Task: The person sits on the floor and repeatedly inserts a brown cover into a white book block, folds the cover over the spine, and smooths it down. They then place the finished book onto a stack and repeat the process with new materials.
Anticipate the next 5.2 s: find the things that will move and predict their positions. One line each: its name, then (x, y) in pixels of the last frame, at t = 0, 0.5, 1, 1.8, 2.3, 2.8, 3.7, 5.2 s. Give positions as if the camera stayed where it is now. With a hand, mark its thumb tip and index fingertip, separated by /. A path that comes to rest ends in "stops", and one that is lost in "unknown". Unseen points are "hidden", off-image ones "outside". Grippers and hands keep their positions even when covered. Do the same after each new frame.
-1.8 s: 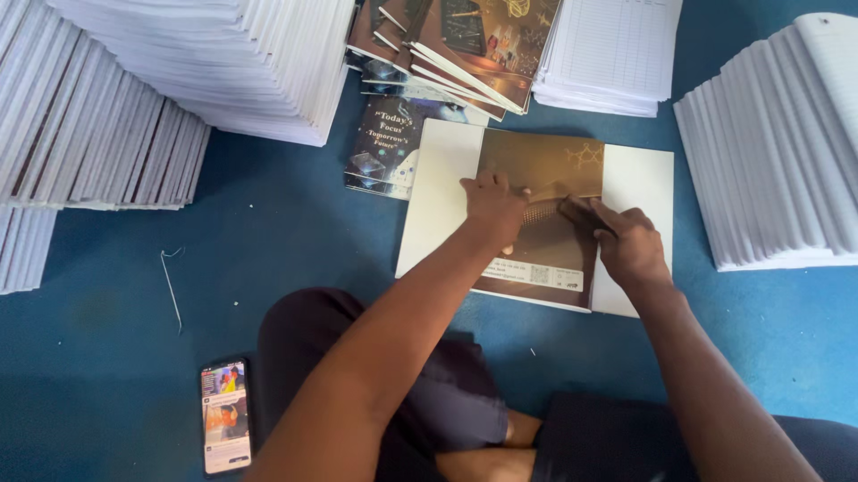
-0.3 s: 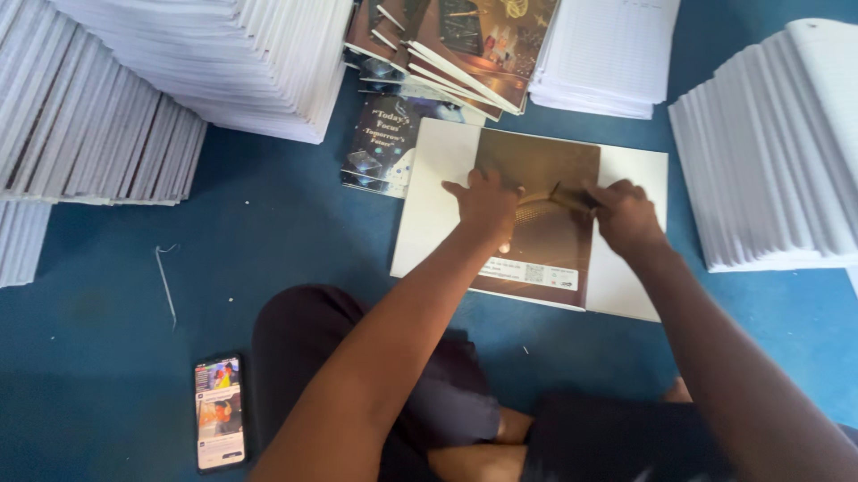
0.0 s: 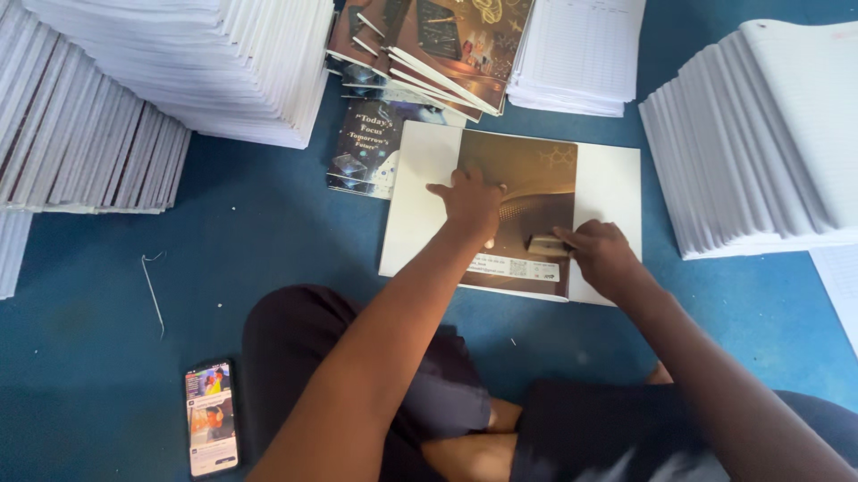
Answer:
wooden creasing block: (548, 246) (553, 284) (565, 295) (684, 255) stops
brown notebook cover with white inside: (516, 214) (518, 216) (517, 215) (516, 215) (520, 211) (541, 193) (450, 44) (464, 31)
left hand: (485, 243)/(500, 191) (491, 226)/(505, 188) (487, 244)/(505, 188) (487, 244)/(495, 181) (488, 245)/(487, 200) (522, 259)/(535, 229) (441, 73)/(433, 75) (434, 146)/(428, 139)
right hand: (575, 250)/(557, 231) (577, 280)/(554, 262) (587, 291)/(566, 280) (590, 252)/(607, 241) (566, 253)/(566, 253) (618, 217)/(591, 221) (600, 253)/(619, 254) (609, 257)/(649, 249)

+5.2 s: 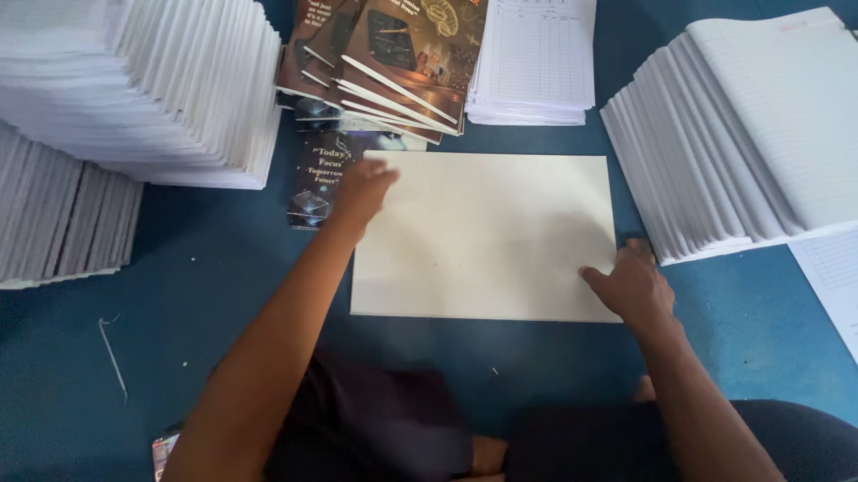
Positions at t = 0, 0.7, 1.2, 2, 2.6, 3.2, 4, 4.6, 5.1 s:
brown notebook cover with white inside: (483, 236) (484, 239) (484, 240) (482, 238) (482, 231) (491, 237) (503, 241) (503, 238) (491, 229)
left hand: (396, 176)/(390, 168) (379, 244)/(362, 250) (367, 251)/(354, 238) (360, 246)/(351, 244) (364, 234)/(366, 231) (357, 240)/(364, 241) (394, 243)/(401, 222) (416, 252)/(413, 231) (409, 240)/(414, 245)
right hand: (584, 273)/(623, 260) (587, 274)/(623, 254) (589, 274)/(633, 251) (587, 273)/(622, 260) (594, 260)/(620, 267) (613, 252)/(617, 233) (577, 251)/(570, 209) (536, 246)/(557, 197) (490, 263)/(514, 207)

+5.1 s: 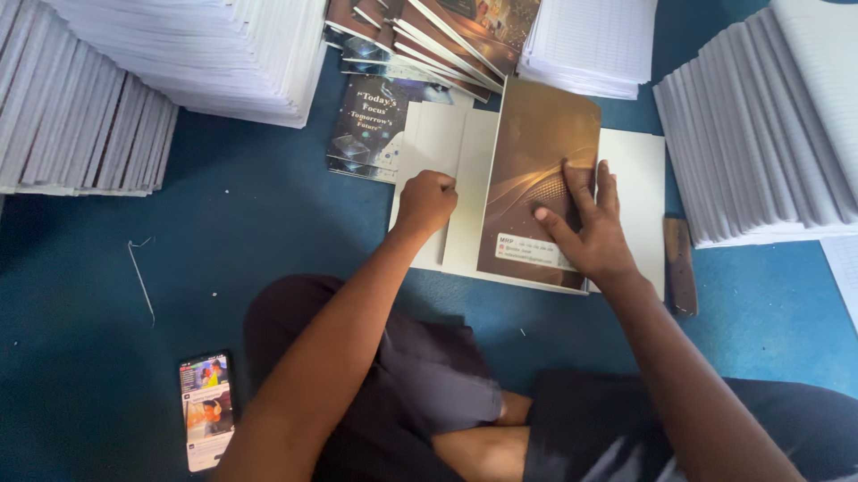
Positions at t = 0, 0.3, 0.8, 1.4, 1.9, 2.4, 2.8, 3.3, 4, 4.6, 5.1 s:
wooden creasing block: (681, 265) (681, 265) (681, 265) (681, 265) (681, 265) (681, 265) (681, 265) (681, 265) (676, 259) (673, 255) (557, 237)
brown notebook cover with white inside: (536, 187) (529, 189) (523, 194) stops
left hand: (448, 192)/(451, 198) (458, 184)/(453, 197) (468, 205)/(452, 192) (463, 206)/(453, 190) (462, 205)/(453, 188) (460, 193)/(462, 168) (464, 195)/(466, 195) (487, 237)/(476, 201) (484, 247)/(479, 196) (485, 245)/(479, 188) (483, 242)/(477, 184)
right hand: (538, 217)/(568, 165) (519, 219)/(550, 168) (502, 219)/(534, 172) (495, 220)/(527, 173) (494, 219)/(526, 175) (491, 221)/(521, 178) (491, 222)/(519, 177) (492, 225)/(518, 182) (618, 235)/(622, 226) (668, 273)/(679, 265) (584, 252)/(569, 219)

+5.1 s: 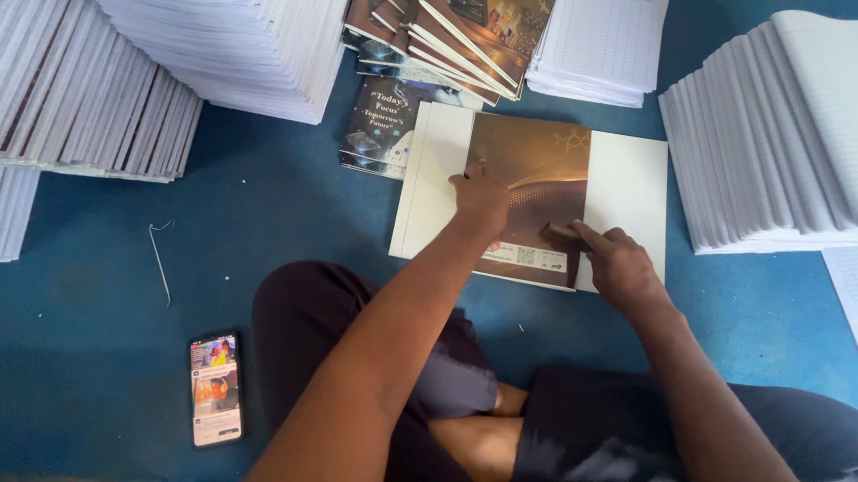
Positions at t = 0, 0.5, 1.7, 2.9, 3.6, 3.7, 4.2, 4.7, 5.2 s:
wooden creasing block: (563, 237) (563, 214) (585, 124) (573, 263) (579, 288) (582, 292) (649, 270) (685, 275) (693, 286)
left hand: (491, 243)/(486, 187) (488, 249)/(487, 194) (490, 252)/(491, 211) (494, 237)/(494, 198) (496, 247)/(496, 203) (496, 247)/(498, 207) (496, 242)/(493, 200) (498, 243)/(498, 208) (498, 248)/(487, 195)
right hand: (589, 255)/(576, 222) (591, 239)/(579, 201) (588, 149)/(601, 115) (616, 277)/(602, 264) (617, 289)/(599, 278) (615, 291)/(600, 279) (654, 288)/(667, 247) (677, 261)/(677, 257) (583, 246)/(598, 235)

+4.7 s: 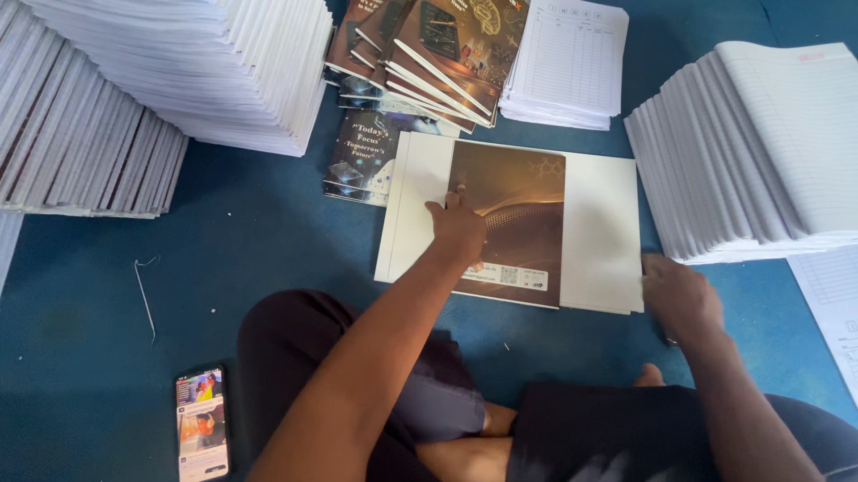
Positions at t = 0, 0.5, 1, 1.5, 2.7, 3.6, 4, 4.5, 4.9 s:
brown notebook cover with white inside: (504, 224) (506, 224) (507, 223) (500, 224) (520, 203) (456, 39) (436, 14) (460, 24) (466, 23)
left hand: (477, 266)/(475, 232) (477, 270)/(464, 220) (476, 269)/(462, 216) (472, 266)/(460, 223) (498, 273)/(502, 239) (433, 90)/(439, 92) (429, 54)/(428, 58) (441, 64)/(442, 68) (447, 75)/(440, 77)
right hand: (645, 274)/(645, 271) (558, 264)/(571, 253) (553, 256)/(552, 264) (535, 251)/(539, 269) (563, 234)/(556, 231) (553, 262)/(566, 253) (550, 262)/(567, 250) (539, 267)/(569, 251) (538, 269)/(569, 255)

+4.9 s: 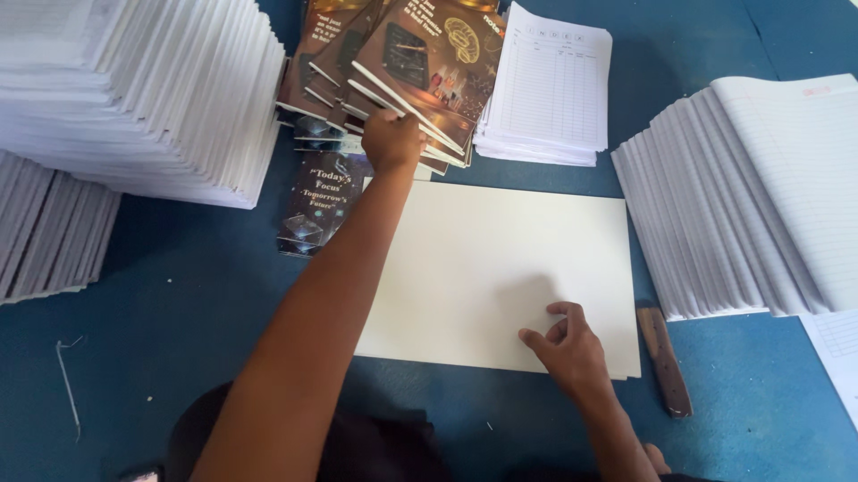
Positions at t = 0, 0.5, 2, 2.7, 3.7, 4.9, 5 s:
brown notebook cover with white inside: (432, 63) (422, 88) stops
brown notebook cover with white inside: (499, 276) (499, 276) (514, 278) (521, 284) (486, 280) (471, 273) (472, 272)
left hand: (415, 115)/(408, 117) (352, 211)/(358, 211) (377, 269)/(370, 266) (383, 278)/(373, 265) (397, 285)/(392, 264) (398, 275)/(402, 270) (403, 274)/(401, 272)
right hand: (521, 334)/(556, 313) (526, 334)/(555, 312) (631, 321)/(664, 313) (643, 328)/(655, 302) (521, 326)/(503, 292) (460, 321)/(488, 251) (460, 320)/(488, 251)

